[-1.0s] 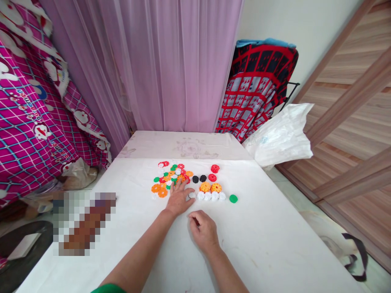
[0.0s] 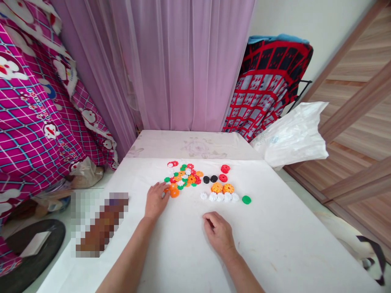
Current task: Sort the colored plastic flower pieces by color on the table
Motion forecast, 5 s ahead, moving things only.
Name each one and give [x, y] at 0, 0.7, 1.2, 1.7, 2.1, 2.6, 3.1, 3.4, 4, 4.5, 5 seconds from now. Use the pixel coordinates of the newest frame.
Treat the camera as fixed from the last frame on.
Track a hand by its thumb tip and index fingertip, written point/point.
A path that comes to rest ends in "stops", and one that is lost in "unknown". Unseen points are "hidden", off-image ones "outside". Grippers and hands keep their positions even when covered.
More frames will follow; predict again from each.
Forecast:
large orange flower piece: [174, 193] [179, 194] [179, 194] [180, 195] [228, 182] [228, 187] stops
large orange flower piece: [169, 189] [168, 193] [167, 193] [166, 193] [167, 194] [166, 194] [167, 194] [171, 198] [174, 205] [173, 202] [176, 204]
left hand: [167, 192]/[170, 187] [170, 196]/[169, 190] [169, 195]/[166, 189] [170, 196]/[165, 189] [170, 195]/[165, 191] [169, 195]/[165, 191] [167, 197]/[162, 192] [168, 198]/[165, 194] [169, 202]/[171, 198] [163, 196]/[166, 193] [160, 195]/[163, 192]
right hand: [208, 221]/[202, 220] [178, 199]/[183, 191] [178, 197]/[183, 192] [184, 194]/[180, 191] [231, 180]/[228, 180] [234, 183]/[231, 183] [226, 195]/[222, 195] [196, 217]/[190, 217] [180, 212]/[182, 199] [169, 208]/[176, 200] [175, 207]/[179, 199]

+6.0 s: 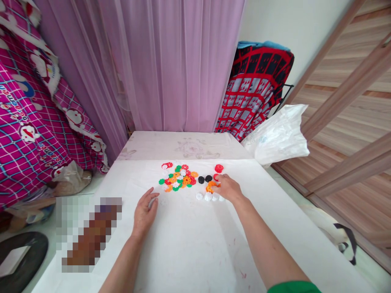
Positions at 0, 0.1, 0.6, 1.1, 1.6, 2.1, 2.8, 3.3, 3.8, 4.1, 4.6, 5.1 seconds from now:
large orange flower piece: [186, 180] [186, 180] [186, 180] [186, 180] [186, 180] [210, 179] [211, 186] stops
small light orange flower piece: [194, 174] [194, 174] [194, 174] [194, 174] [194, 174] [194, 174] [194, 174] [194, 174] [193, 174] [192, 174] [193, 172] [224, 182]
right hand: [213, 187]/[214, 180] [213, 189]/[214, 180] [212, 187]/[212, 184] [205, 184]/[203, 181] [186, 184]/[187, 178] [210, 181]/[211, 177] [213, 183]/[205, 181] [213, 183]/[207, 183] [199, 175]/[194, 173] [196, 177]/[193, 175] [197, 170]/[195, 171] [226, 181]/[226, 182]

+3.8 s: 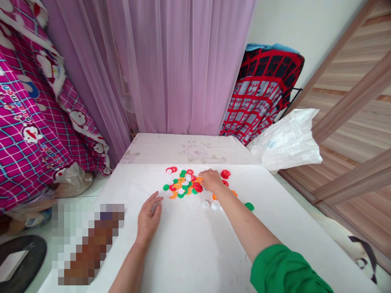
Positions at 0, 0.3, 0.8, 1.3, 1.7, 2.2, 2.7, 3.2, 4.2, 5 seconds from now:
small light orange flower piece: [199, 179] [198, 179] [198, 177] [232, 189] [232, 193] stops
left hand: [159, 203]/[162, 199] [159, 202]/[162, 199] [159, 202]/[162, 199] [160, 201]/[162, 198] [159, 201]/[161, 198] [160, 202]/[162, 198] [160, 202]/[162, 199] [159, 202]/[162, 198] [172, 214]/[174, 205] [172, 221]/[177, 217]
right hand: [205, 180]/[200, 178] [202, 182]/[198, 180] [203, 175]/[200, 176] [234, 188]/[234, 189] [234, 191]/[233, 193] [234, 189]/[231, 190] [235, 188]/[232, 190] [183, 188]/[183, 178] [193, 228]/[187, 224] [191, 211]/[191, 209]

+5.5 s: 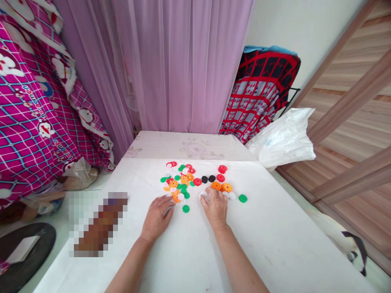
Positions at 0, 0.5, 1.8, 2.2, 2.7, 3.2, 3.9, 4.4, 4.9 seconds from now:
white flower piece: [181, 196] [181, 196] [183, 198] [188, 198] [187, 198] [187, 197] [190, 195] [207, 191] [203, 193]
right hand: [205, 195]/[205, 191] [204, 195]/[205, 189] [183, 198]/[182, 193] [191, 199]/[189, 196] [187, 198]/[186, 192] [187, 200]/[189, 192] [191, 197]/[193, 184] [208, 193]/[207, 180] [205, 195]/[203, 181]

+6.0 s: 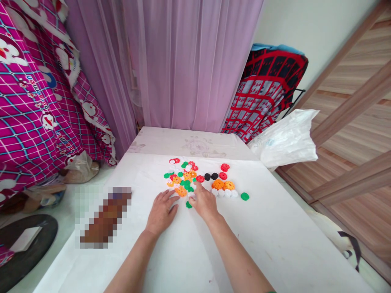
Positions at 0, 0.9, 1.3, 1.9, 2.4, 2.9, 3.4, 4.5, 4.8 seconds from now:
green flower piece: [189, 204] [189, 204] [189, 205] [242, 197] [245, 194] stops
left hand: [175, 205]/[180, 198] [174, 204]/[179, 199] [173, 202]/[178, 198] [173, 202]/[177, 199] [173, 202]/[176, 198] [173, 201]/[176, 198] [173, 201]/[176, 197] [177, 206]/[177, 195] [177, 206]/[175, 191]
right hand: [193, 197]/[194, 183] [208, 191]/[207, 182] [189, 208]/[187, 199] [239, 198]/[242, 188] [245, 195]/[246, 185] [243, 205]/[241, 199] [239, 200]/[239, 195] [229, 214]/[224, 211] [229, 214]/[223, 210]

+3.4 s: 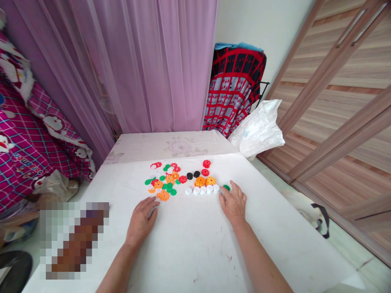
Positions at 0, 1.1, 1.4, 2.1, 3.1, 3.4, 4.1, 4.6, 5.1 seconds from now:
orange flower piece: [164, 196] [164, 196] [164, 196] [164, 196] [164, 196] [164, 196] [164, 196] [171, 197] [174, 202]
left hand: [156, 208]/[160, 203] [161, 212]/[160, 200] [161, 212]/[158, 197] [173, 206]/[168, 190] [173, 172]/[175, 166] [172, 187]/[173, 176] [152, 195]/[154, 187] [148, 193]/[151, 188] [148, 194]/[151, 189]
right hand: [222, 194]/[221, 189] [213, 210]/[208, 208] [213, 210]/[207, 207] [212, 210]/[207, 209] [212, 210]/[209, 208] [213, 210]/[208, 208] [180, 207]/[173, 205] [171, 200]/[171, 194] [175, 205]/[174, 196]

